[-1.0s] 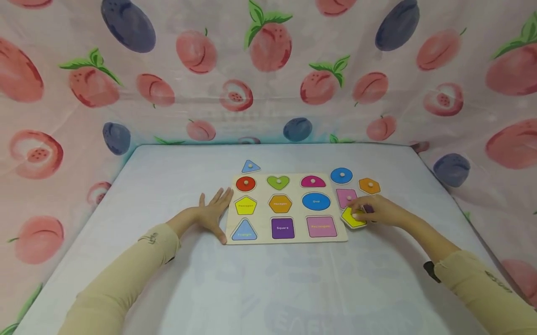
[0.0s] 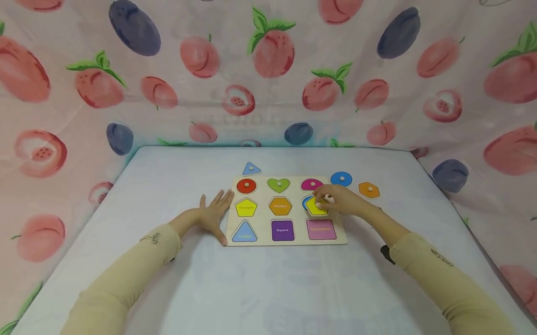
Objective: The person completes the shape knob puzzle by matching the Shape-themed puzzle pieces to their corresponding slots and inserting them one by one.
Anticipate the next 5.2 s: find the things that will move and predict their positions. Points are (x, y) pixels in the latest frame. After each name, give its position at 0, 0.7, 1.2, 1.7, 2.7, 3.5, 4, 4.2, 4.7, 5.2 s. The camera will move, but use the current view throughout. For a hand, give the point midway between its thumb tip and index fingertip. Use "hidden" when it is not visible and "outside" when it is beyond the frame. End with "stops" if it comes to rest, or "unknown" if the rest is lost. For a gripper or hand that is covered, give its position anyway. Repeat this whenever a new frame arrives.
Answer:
yellow pentagon puzzle piece: (317, 206) (293, 200) (281, 201) (270, 199) (245, 205) stops
right hand: (318, 206) (294, 198) (283, 199) (271, 199) (247, 203) (245, 206) (246, 207) (246, 207) (245, 206) (250, 201)

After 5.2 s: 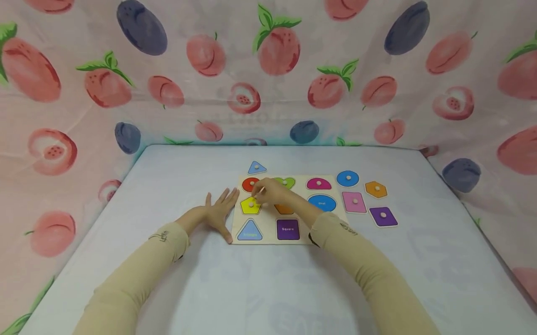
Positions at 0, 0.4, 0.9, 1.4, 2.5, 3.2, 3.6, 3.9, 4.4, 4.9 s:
right hand: (256, 200) (263, 196) (286, 193) (306, 190) (351, 187) (370, 186) (378, 188) stops

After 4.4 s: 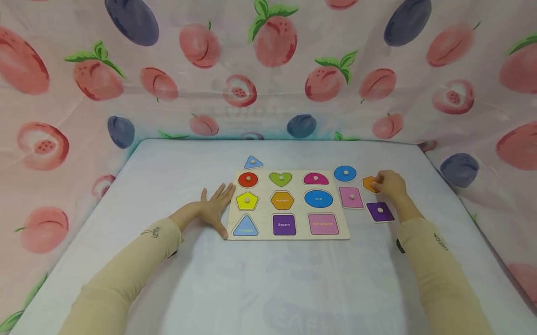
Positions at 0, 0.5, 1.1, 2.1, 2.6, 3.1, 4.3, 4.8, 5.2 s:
orange hexagon puzzle piece: (373, 184) (373, 185) (371, 183) (357, 183) (348, 184) (333, 185) (298, 189) (287, 195) (283, 198)
right hand: (374, 184) (374, 184) (374, 181) (359, 180) (349, 182) (335, 183) (298, 188) (288, 193) (282, 197)

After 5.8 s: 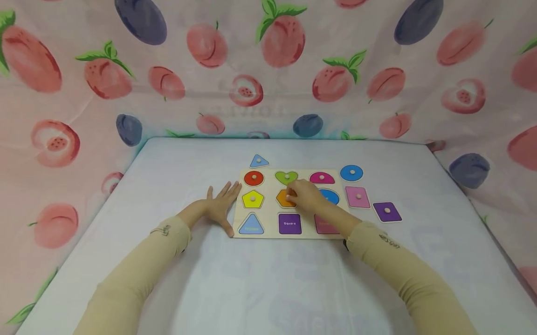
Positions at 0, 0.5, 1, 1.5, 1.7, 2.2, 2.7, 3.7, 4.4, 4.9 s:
right hand: (287, 199) (287, 198) (289, 199) (290, 198) (291, 197) (289, 193) (279, 186) (307, 174) (328, 176) (341, 177)

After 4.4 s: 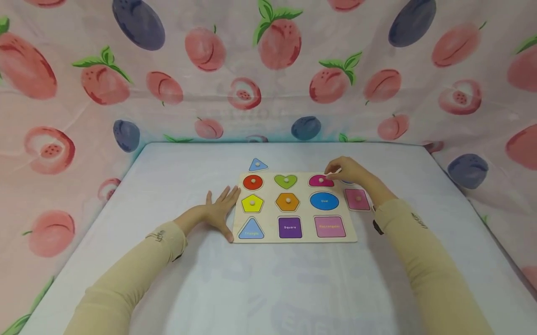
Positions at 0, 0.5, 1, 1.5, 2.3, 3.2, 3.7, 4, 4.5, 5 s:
blue oval puzzle piece: (350, 175) (350, 175) (350, 175) (350, 175) (351, 174) (349, 173) (351, 174) (349, 173) (344, 176) (339, 180)
right hand: (327, 177) (340, 177) (350, 174) (351, 174) (353, 173) (353, 173) (354, 173) (352, 173) (347, 176) (341, 180)

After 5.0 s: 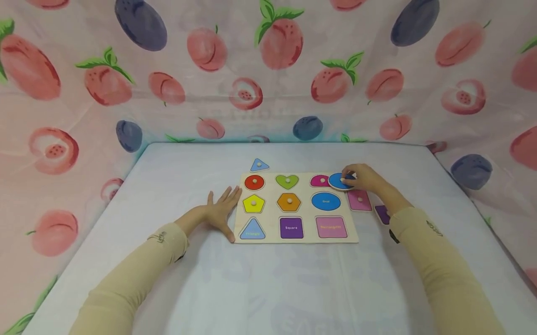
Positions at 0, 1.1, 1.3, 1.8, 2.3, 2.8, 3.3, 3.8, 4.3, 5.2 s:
blue oval puzzle piece: (341, 181) (333, 191) (331, 195) (326, 198) stops
right hand: (343, 180) (334, 190) (333, 193) (329, 198) (327, 200) (327, 201) (327, 201) (327, 201) (326, 202) (322, 199)

